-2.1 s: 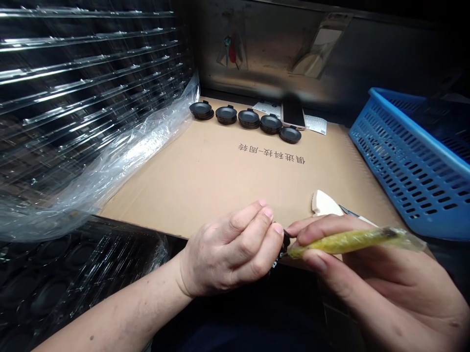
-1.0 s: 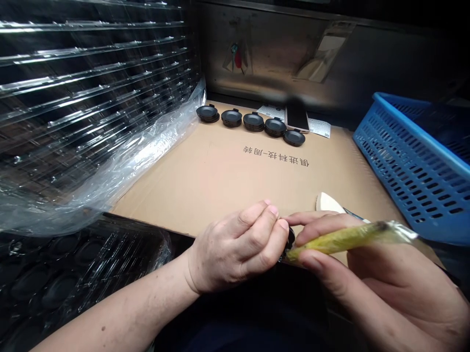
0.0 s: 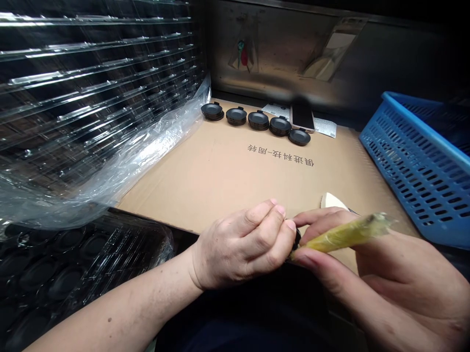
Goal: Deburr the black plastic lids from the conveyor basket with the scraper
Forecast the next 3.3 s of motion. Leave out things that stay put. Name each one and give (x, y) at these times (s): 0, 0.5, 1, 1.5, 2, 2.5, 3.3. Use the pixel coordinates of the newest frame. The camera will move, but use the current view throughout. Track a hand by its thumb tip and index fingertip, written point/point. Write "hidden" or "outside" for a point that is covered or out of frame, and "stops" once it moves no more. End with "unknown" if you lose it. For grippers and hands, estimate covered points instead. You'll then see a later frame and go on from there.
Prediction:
yellow pen-shaped scraper: (342, 235) (320, 224) (317, 220) (328, 233) (341, 248) (334, 247) (336, 248)
stack of black plastic lids: (295, 240) (291, 241) (288, 242) (285, 243) stops
left hand: (280, 240)/(292, 227) (280, 241)/(293, 229) (279, 243)/(295, 229) (290, 256)/(322, 271) (285, 265)/(299, 273) (287, 269)/(296, 271) (289, 272)/(295, 268)
right hand: (295, 252)/(296, 250) (294, 241)/(307, 263) (300, 234)/(310, 247) unknown

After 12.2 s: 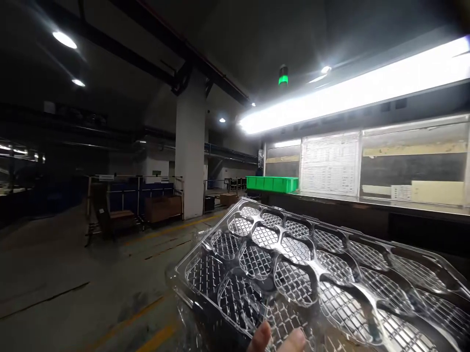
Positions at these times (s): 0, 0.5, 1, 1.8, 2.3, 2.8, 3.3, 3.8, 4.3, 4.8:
clear plastic blister tray: hidden (301, 285) (328, 174) (309, 132) (308, 226) (275, 256) (285, 233) stops

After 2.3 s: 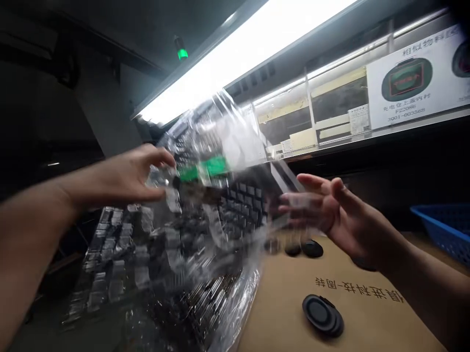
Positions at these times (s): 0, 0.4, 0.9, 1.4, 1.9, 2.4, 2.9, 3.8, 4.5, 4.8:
stack of black plastic lids: (323, 315) (323, 315) (323, 315) (323, 315) (333, 312) outside outside outside outside outside
clear plastic blister tray: (195, 210) (205, 238) (211, 215) (211, 215) (211, 215) (211, 215) hidden hidden hidden hidden
left hand: (163, 188)/(172, 169) (203, 212)/(217, 205) (231, 247)/(235, 234) (284, 313)/(277, 242) (356, 316)/(329, 306) outside outside outside outside outside
right hand: (331, 177)/(296, 179) (252, 239)/(259, 225) (286, 237)/(284, 229) outside/(442, 327) outside outside outside outside outside unknown

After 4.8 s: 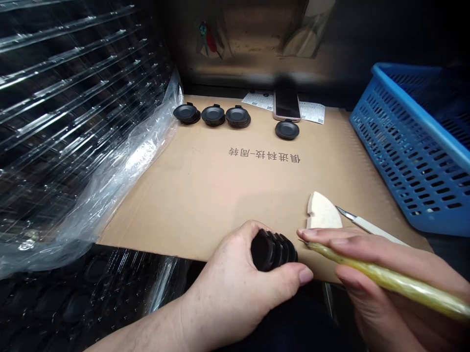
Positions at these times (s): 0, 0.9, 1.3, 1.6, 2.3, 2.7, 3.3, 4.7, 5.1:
yellow pen-shaped scraper: (358, 286) (364, 276) (362, 275) (350, 299) (391, 303) (377, 277) (348, 270) (338, 308) (354, 278)
left hand: (316, 272)/(287, 249) (315, 276)/(290, 248) (311, 278)/(290, 247) (309, 281)/(285, 252) (314, 269)/(289, 249) (312, 262)/(284, 250) (305, 273)/(285, 249) (310, 275)/(286, 252) (308, 272)/(292, 243)

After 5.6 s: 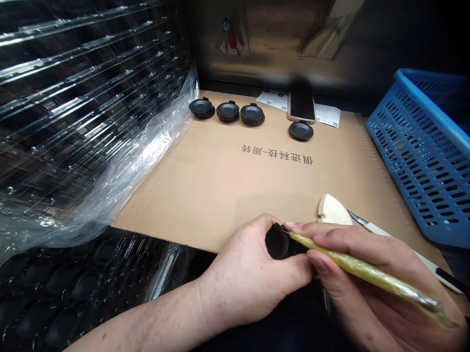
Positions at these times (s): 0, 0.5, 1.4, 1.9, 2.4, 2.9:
yellow pen-shaped scraper: (363, 271) (357, 286) (371, 269) (379, 259) (313, 205) (309, 206)
stack of black plastic lids: (282, 242) (283, 244) (283, 241) (281, 239) (280, 238) (279, 251)
left hand: (320, 272)/(301, 244) (312, 274)/(297, 247) (324, 263)/(298, 244) (323, 263)/(300, 243) (313, 259)/(290, 248) (324, 279)/(292, 246)
right hand: (309, 258)/(312, 238) (311, 263)/(303, 250) unknown

